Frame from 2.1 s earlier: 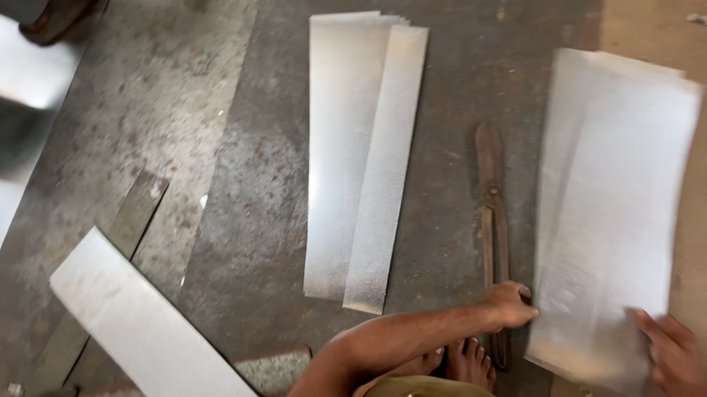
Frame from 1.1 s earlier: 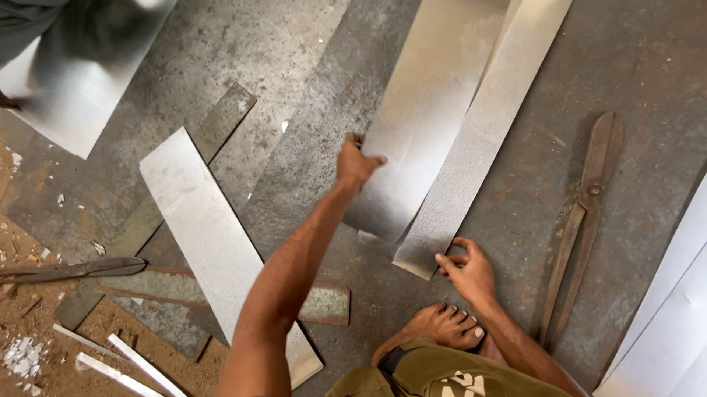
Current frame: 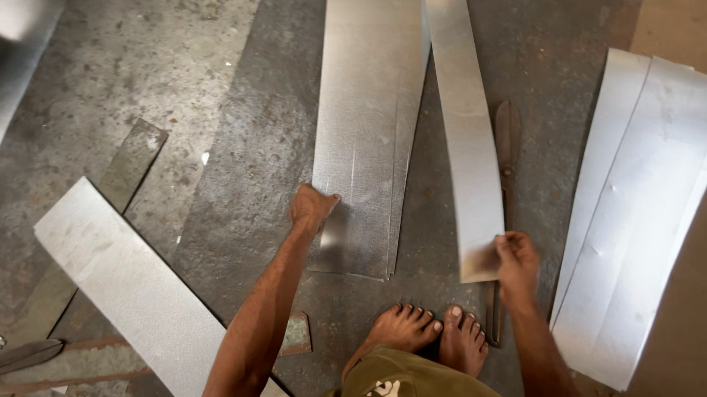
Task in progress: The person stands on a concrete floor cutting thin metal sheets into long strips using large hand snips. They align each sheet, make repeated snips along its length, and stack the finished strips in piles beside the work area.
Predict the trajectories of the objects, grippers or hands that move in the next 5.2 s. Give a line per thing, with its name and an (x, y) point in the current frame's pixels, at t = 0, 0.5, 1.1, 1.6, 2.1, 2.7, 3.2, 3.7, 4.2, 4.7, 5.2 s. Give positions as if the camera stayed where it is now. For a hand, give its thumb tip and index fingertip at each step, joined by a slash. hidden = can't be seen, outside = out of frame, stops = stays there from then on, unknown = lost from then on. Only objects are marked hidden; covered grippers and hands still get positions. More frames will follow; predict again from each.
large rusty hand snips: (507, 204) (507, 204) (507, 204) (507, 204) (507, 204) (507, 204) (507, 204) (507, 204) (501, 226) (509, 312) (531, 271)
bundle of shiny wide metal sheets: (365, 127) (352, 131) (345, 132) (504, 117) (697, 227) outside stops
narrow metal strip: (468, 132) (467, 151) (421, 116) stops
shiny metal sheet: hidden hidden hidden hidden hidden (681, 239) (560, 146) (567, 154) (553, 139) (536, 140) (541, 145)
left hand: (339, 196)/(319, 199) (295, 163)/(291, 152) (297, 181)/(300, 177) (433, 216)/(432, 207) (437, 232)/(444, 208) (407, 244)/(408, 229) (504, 261)/(502, 254) (514, 247)/(506, 246) (522, 191)/(520, 190) (513, 181)/(511, 177) (517, 187)/(518, 183)
right hand: (495, 240)/(496, 238) (483, 253)/(485, 241) (406, 236)/(418, 221) (503, 233)/(512, 226) (627, 331)/(620, 330) (695, 334)/(705, 342) (585, 234)/(585, 232) (503, 324)/(517, 319) (502, 317)/(528, 306) outside (506, 359)/(498, 351)

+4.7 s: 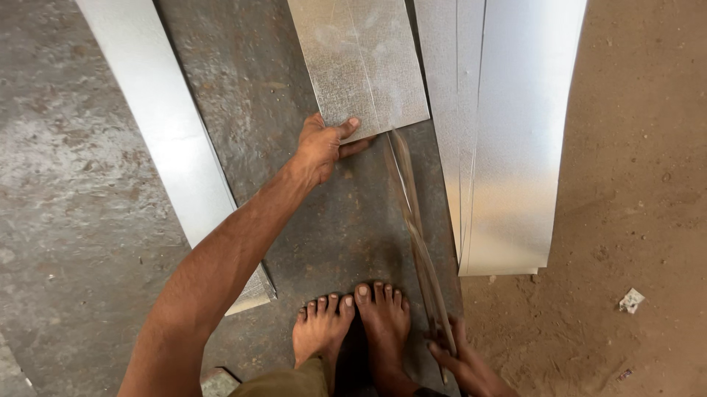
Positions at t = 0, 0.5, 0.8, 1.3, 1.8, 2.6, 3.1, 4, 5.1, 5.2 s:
large rusty hand snips: (419, 248) (414, 214) (415, 217) (413, 214) (416, 221) (406, 207) (411, 202) (400, 166) (385, 106) (387, 108)
shiny metal sheet: (359, 55) (367, 58) (365, 48) (349, 0) outside (353, 22) (359, 46) (359, 48) (371, 97) (374, 98)
left hand: (357, 120)/(357, 112) (365, 125)/(367, 115) (364, 126)/(367, 115) (358, 114)/(357, 108) (361, 122)/(360, 113) (367, 138)/(364, 127) (379, 191)/(380, 184) (371, 158)/(374, 151) (380, 206)/(382, 203) (382, 207)/(385, 204)
right hand: (434, 339)/(442, 321) (425, 302)/(421, 291) (424, 301)/(423, 291) (423, 291)/(431, 285) (419, 288)/(421, 290) (415, 298)/(424, 305) (418, 285)/(428, 280) (413, 271)/(422, 274) (410, 218)/(417, 206) (409, 221)/(410, 213)

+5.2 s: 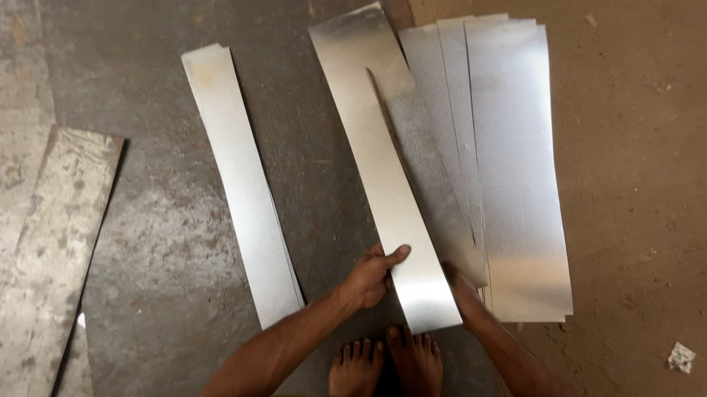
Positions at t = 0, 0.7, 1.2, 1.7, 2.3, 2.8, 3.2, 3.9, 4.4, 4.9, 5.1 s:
large rusty hand snips: (407, 174) (396, 140) (385, 119) (378, 162) (374, 172) (374, 172) (374, 172) (374, 172) (398, 199) (444, 292) (433, 264)
shiny metal sheet: (395, 165) (395, 174) (389, 196) (304, 156) (264, 188) stops
narrow metal strip: hidden hidden (412, 161) (412, 161) (408, 163) (251, 196) (245, 198) stops
shiny metal sheet: hidden hidden hidden hidden hidden (517, 171) (523, 168) (371, 143) (368, 104) (374, 119) (379, 124)
left hand: (407, 247)/(409, 248) (412, 256)/(414, 256) (415, 272)/(415, 284) (304, 262)/(302, 262) (295, 296)/(253, 274) (257, 283)/(250, 276) (284, 287)/(251, 269) (371, 234)/(373, 225) (372, 166)/(370, 162) (381, 176)/(381, 173) (388, 180)/(388, 175)
right hand: (432, 269)/(434, 264) (424, 236)/(421, 237) (409, 204)/(411, 204) (394, 246)/(415, 247) (445, 219)/(452, 229) (486, 237)/(547, 212) (555, 212)/(564, 225) (448, 250)/(449, 246) (435, 274)/(452, 252) (468, 392)/(468, 385) (453, 353)/(448, 350)

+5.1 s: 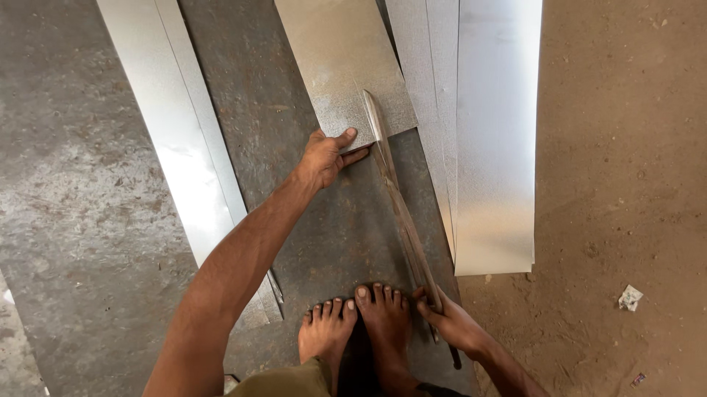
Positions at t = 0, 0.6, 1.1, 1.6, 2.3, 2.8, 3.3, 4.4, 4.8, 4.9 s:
large rusty hand snips: (404, 221) (403, 221) (404, 219) (401, 213) (406, 227) (409, 224) (401, 209) (377, 141) stops
shiny metal sheet: (345, 61) (345, 60) (334, 38) (335, 40) (342, 80) (351, 99) (359, 118) (362, 141) (362, 149) (362, 149)
left hand: (355, 129)/(356, 123) (356, 129)/(356, 125) (352, 122)/(347, 119) (353, 127)/(344, 119) (376, 202)/(370, 199) (366, 176)/(365, 172) (381, 222)/(381, 223) (382, 252)/(388, 254) stops
right hand: (422, 307)/(417, 303) (418, 304)/(415, 298) (422, 300)/(430, 291) (418, 300)/(424, 311) (423, 301)/(426, 303) (423, 298)/(429, 306) (423, 298)/(431, 304) (413, 270)/(425, 250) (422, 259)/(415, 265) (426, 249)/(415, 256)

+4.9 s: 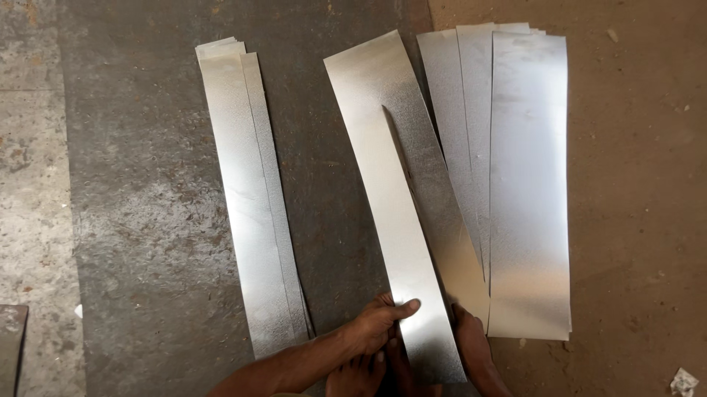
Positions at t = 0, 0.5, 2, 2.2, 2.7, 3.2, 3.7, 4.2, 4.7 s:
large rusty hand snips: (413, 196) (409, 172) (383, 188) (383, 188) (383, 188) (383, 188) (383, 188) (383, 188) (406, 234)
shiny metal sheet: (403, 204) (402, 209) (269, 219) (266, 191) stops
narrow metal strip: hidden hidden (430, 205) (425, 195) (239, 195) (236, 201) stops
shiny metal sheet: hidden hidden hidden hidden (531, 183) (527, 181) (531, 182) (467, 150) (417, 163)
left hand: (418, 301)/(420, 307) (421, 309)/(422, 313) (279, 312)/(270, 303) (304, 310)/(256, 283) (259, 291)/(249, 283) (303, 293)/(269, 265) (376, 300)/(372, 274) (424, 287)/(417, 248) (386, 255)/(389, 246)
right hand: (458, 305)/(446, 312) (438, 272)/(438, 276) (437, 269)/(473, 238) (454, 244)/(459, 247) (477, 263)/(520, 234) (538, 265)/(575, 259) (546, 257)/(568, 254) (503, 226)/(513, 217) (438, 265)/(447, 271)

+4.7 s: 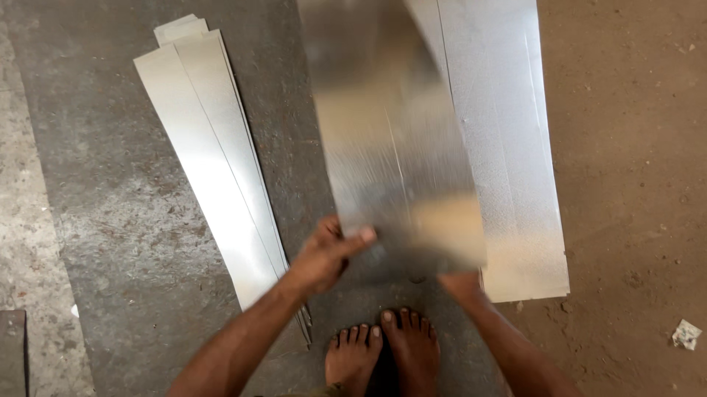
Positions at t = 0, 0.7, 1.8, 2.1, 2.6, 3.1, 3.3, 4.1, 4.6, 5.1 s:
large rusty hand snips: (393, 208) (428, 266) (435, 282) (431, 275) (428, 276) (433, 284) (430, 281) (432, 272) (421, 240) (408, 205)
shiny metal sheet: (392, 132) (361, 108) (369, 125) (365, 120) (359, 114) (369, 145) (367, 140) (374, 162) (379, 168) (381, 179)
left hand: (368, 232)/(372, 223) (369, 175)/(365, 167) (382, 198)/(385, 197) (380, 199)/(379, 195) (380, 200)/(378, 196) (385, 232)/(384, 228) (383, 219)/(381, 214) (394, 243)/(394, 241) (399, 253)/(402, 249) (399, 260)/(404, 258)
right hand: (430, 237)/(440, 243) (450, 349)/(461, 338) (446, 343)/(446, 340) (447, 338)/(462, 334) (442, 343)/(453, 351) (443, 348)/(452, 341) (441, 348)/(450, 355) (453, 356)/(463, 358) (443, 317)/(444, 299) (436, 274)/(445, 263)

